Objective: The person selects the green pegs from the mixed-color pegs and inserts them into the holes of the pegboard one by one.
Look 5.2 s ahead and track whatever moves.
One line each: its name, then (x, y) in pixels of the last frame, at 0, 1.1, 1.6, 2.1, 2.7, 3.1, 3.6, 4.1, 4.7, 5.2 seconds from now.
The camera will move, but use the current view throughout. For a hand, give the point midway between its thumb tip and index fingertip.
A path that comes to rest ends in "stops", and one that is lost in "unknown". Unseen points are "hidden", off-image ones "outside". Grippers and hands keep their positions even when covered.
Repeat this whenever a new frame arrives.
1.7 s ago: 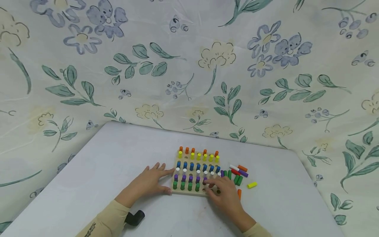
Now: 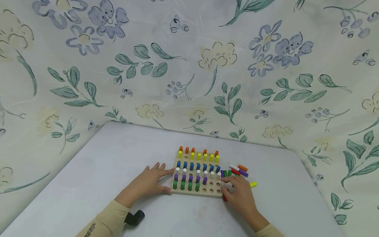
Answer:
right hand: (211, 183) (223, 174) (225, 174) (225, 176) (225, 175) (225, 176) (224, 175) (224, 174) (223, 176) (223, 178)

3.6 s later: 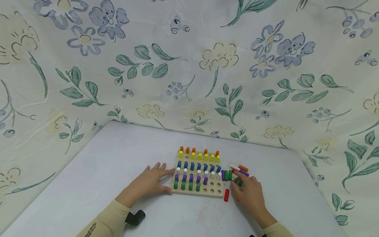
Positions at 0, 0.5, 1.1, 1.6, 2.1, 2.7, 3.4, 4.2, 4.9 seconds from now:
green wooden peg: (236, 180) (235, 182) (235, 182) (234, 182) (233, 181) (228, 182) (222, 184) (214, 185) (207, 188)
right hand: (223, 177) (224, 176) (222, 178) (222, 181) (220, 180) (216, 181) (209, 182) (201, 183) (197, 185)

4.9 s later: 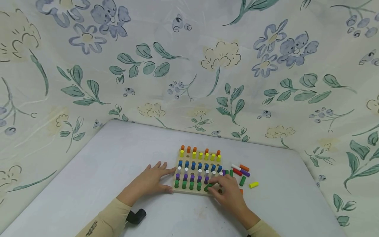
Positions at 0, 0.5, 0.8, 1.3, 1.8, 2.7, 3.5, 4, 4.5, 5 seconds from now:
right hand: (198, 184) (196, 185) (197, 185) (202, 184) (207, 182) (214, 179) (217, 173) stops

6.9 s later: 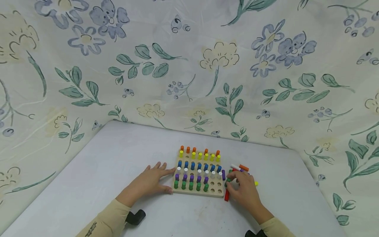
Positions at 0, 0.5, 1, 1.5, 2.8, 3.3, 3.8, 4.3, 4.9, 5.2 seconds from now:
green wooden peg: (228, 182) (227, 181) (223, 184) (219, 187) (214, 188) stops
right hand: (217, 179) (216, 179) (212, 181) (208, 184) (204, 186) (207, 184) (211, 183) (215, 179) (219, 174) (219, 173)

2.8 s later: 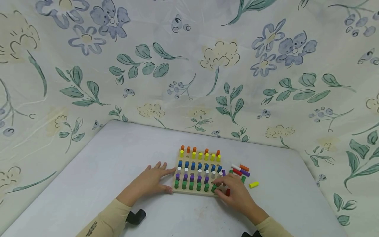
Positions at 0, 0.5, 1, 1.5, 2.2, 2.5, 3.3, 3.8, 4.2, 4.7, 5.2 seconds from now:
right hand: (204, 186) (208, 184) (212, 182) (215, 179) (219, 174) (220, 173) (219, 172) (221, 168) (222, 169) (220, 173) (220, 177)

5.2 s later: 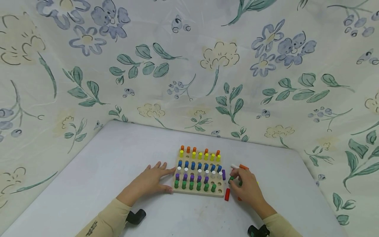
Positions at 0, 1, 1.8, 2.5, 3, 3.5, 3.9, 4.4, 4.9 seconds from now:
green wooden peg: (232, 178) (229, 180) (223, 186) (221, 188) stops
right hand: (220, 177) (218, 179) (211, 184) (209, 186) (211, 185) (215, 183) (218, 182) (223, 181) (228, 181)

